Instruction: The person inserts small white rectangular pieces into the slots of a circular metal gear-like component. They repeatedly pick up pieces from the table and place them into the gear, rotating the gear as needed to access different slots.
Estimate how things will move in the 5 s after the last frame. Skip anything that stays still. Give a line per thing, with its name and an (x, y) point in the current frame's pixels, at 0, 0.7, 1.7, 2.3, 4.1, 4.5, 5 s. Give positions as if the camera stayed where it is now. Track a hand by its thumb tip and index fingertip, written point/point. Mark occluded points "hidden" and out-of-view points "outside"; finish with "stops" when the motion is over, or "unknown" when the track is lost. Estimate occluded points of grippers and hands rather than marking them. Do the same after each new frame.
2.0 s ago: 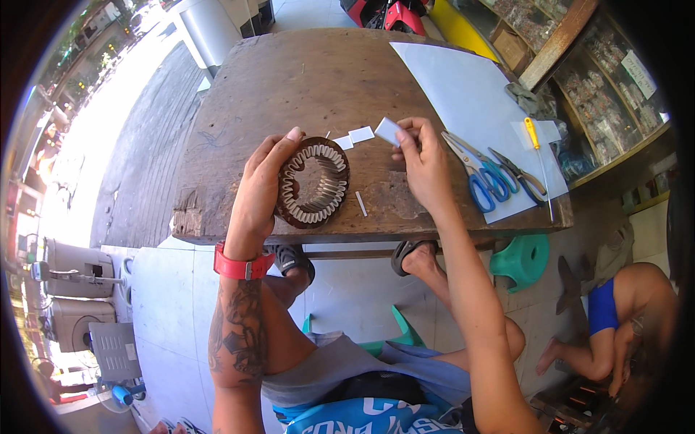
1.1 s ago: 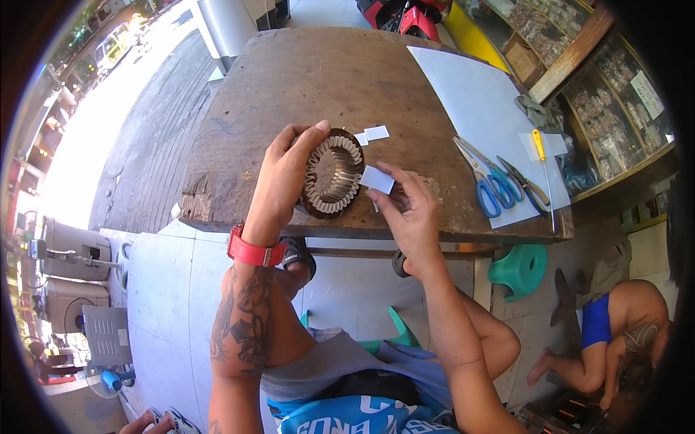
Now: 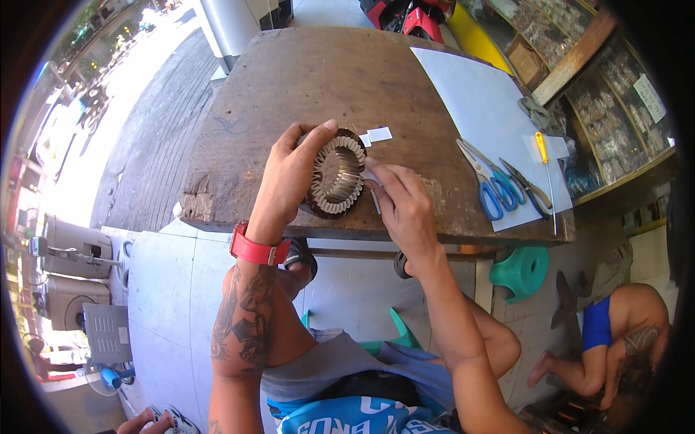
circular slotted metal stator ring: (336, 174) (338, 174) (340, 174) (341, 175) (318, 188) stops
small white paper piece: (365, 140) (365, 140) (365, 140) (365, 140) (381, 162) (375, 188) (366, 186)
left hand: (327, 124)/(329, 137) (331, 124)/(331, 136) (336, 123)/(334, 137) (329, 123)/(337, 126) (295, 128)/(311, 142) (298, 129)/(311, 142) (301, 127)/(314, 141)
right hand: (371, 185)/(369, 164) (367, 180)/(374, 168) (371, 184)/(372, 161) (392, 166)/(391, 156) (378, 174)/(383, 147) (372, 194)/(380, 181) (364, 190)/(369, 179)

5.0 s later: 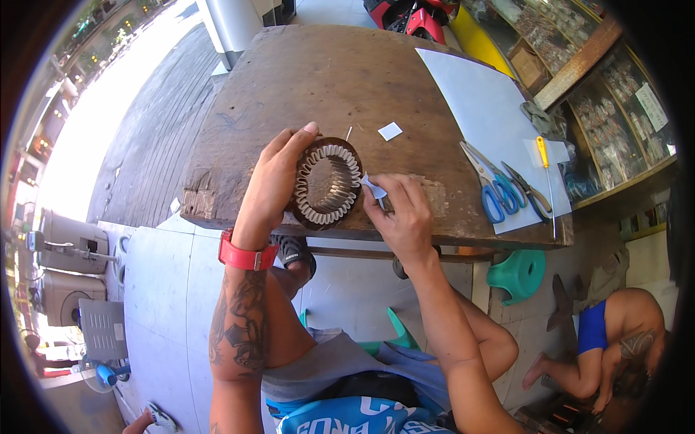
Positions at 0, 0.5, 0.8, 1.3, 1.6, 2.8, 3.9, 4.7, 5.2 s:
circular slotted metal stator ring: (327, 183) (328, 184) (329, 184) (332, 186) (334, 187) (338, 191) (339, 191) (362, 174) (374, 153)
small white paper piece: (372, 187) (367, 187) (375, 189) (372, 198) (368, 203) (369, 208) hidden hidden hidden
left hand: (308, 125)/(320, 140) (312, 126)/(323, 138) (312, 126)/(323, 140) (318, 126)/(325, 146) (323, 126)/(329, 147) (336, 133)/(336, 149) (338, 131)/(335, 149) (328, 136)/(333, 130) (356, 164)/(337, 129)
right hand: (369, 191)/(374, 180) (365, 198)/(371, 175) (367, 196)/(374, 173) (364, 202)/(369, 189) (360, 206)/(362, 196) (358, 216)/(363, 196) (354, 221)/(364, 202) (372, 203)/(397, 152) (408, 155)/(407, 134)

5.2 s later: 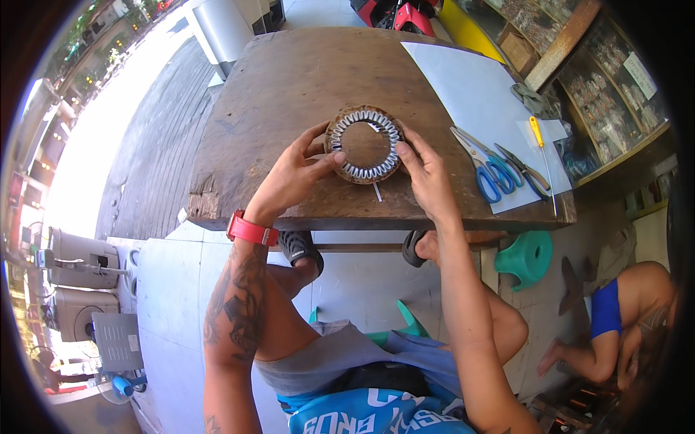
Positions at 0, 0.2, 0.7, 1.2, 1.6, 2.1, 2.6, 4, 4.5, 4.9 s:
circular slotted metal stator ring: (365, 144) (361, 144) (359, 149) (358, 151) (369, 159) (365, 172) (368, 172) (369, 171) (372, 171) (364, 169)
large blue-handled scissors: (481, 167) (481, 167) (481, 167) (481, 167) (481, 167) (492, 192) (391, 262) (383, 244) (386, 222) (393, 255)
left hand: (347, 155)/(328, 125) (341, 155)/(320, 129) (360, 179)/(320, 128) (358, 174)/(320, 134) (368, 138)/(352, 131) (362, 147)/(359, 150) (372, 148)/(392, 140) (376, 140)/(394, 141) (382, 140)/(397, 142) (364, 134)/(377, 140)
right hand: (398, 143)/(396, 124) (396, 146)/(394, 127) (395, 156)/(394, 131) (394, 156)/(392, 130) (458, 168)/(475, 147) (474, 215)/(481, 198) (383, 258)/(384, 223) (376, 229)/(370, 216) (383, 244)/(372, 211) (381, 252)/(384, 219)

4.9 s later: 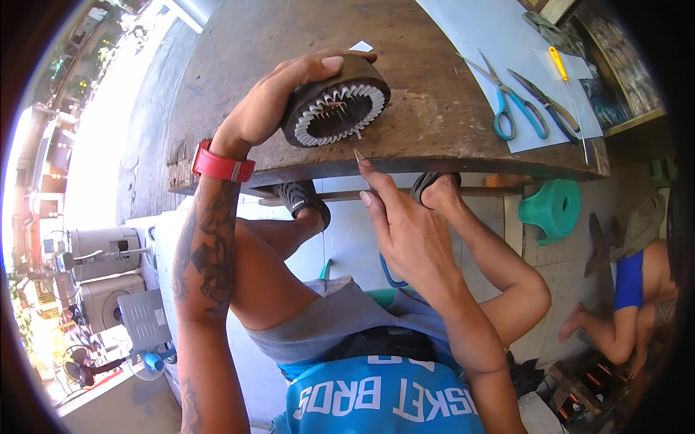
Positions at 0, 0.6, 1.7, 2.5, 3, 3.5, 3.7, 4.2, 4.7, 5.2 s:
circular slotted metal stator ring: (337, 103) (322, 84) (311, 111) (293, 94) (309, 113) (312, 112) (308, 110) (303, 105) (311, 114) (285, 107)
large blue-handled scissors: (376, 206) (372, 211) (349, 203) (333, 218) (339, 198) (341, 172) (355, 203) (344, 192) (344, 193) (347, 200)
left hand: (325, 61)/(352, 68) (300, 28)/(325, 51) (290, 65)/(326, 58) (268, 44)/(285, 54) (324, 82)/(327, 72) (329, 81)/(331, 72) (310, 69)/(321, 66) (293, 56)/(310, 60) (317, 86)/(313, 78) (275, 50)/(297, 55)
right hand: (367, 202)/(368, 161) (368, 210)/(364, 170) (347, 196)/(339, 172) (340, 205)/(332, 178) (343, 184)/(339, 164) (349, 195)/(334, 161) (353, 201)/(353, 165) (339, 191)/(336, 156) (340, 190)/(339, 160) (344, 198)/(337, 159)

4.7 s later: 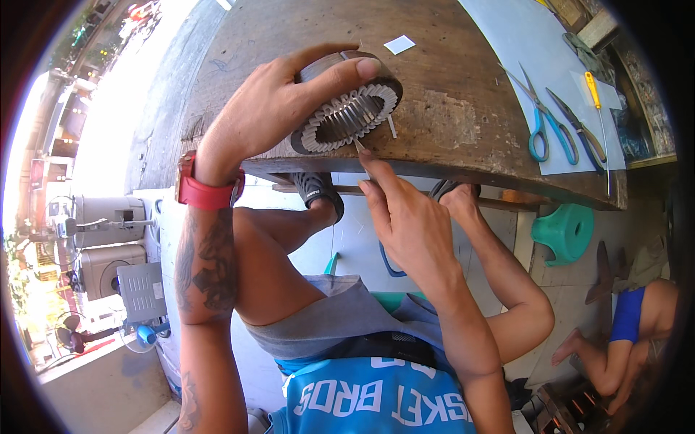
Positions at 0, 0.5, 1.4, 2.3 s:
circular slotted metal stator ring: (346, 104) (318, 93) (330, 101) (311, 84)
large blue-handled scissors: (375, 195) (377, 202) (379, 208) (368, 227)
left hand: (359, 76)/(351, 66) (315, 31)/(336, 40) (341, 41)/(356, 46) (301, 22)/(302, 55)
right hand: (365, 189)/(368, 157) (369, 198)/(366, 156) (374, 197)/(372, 168) (359, 225)/(359, 192)

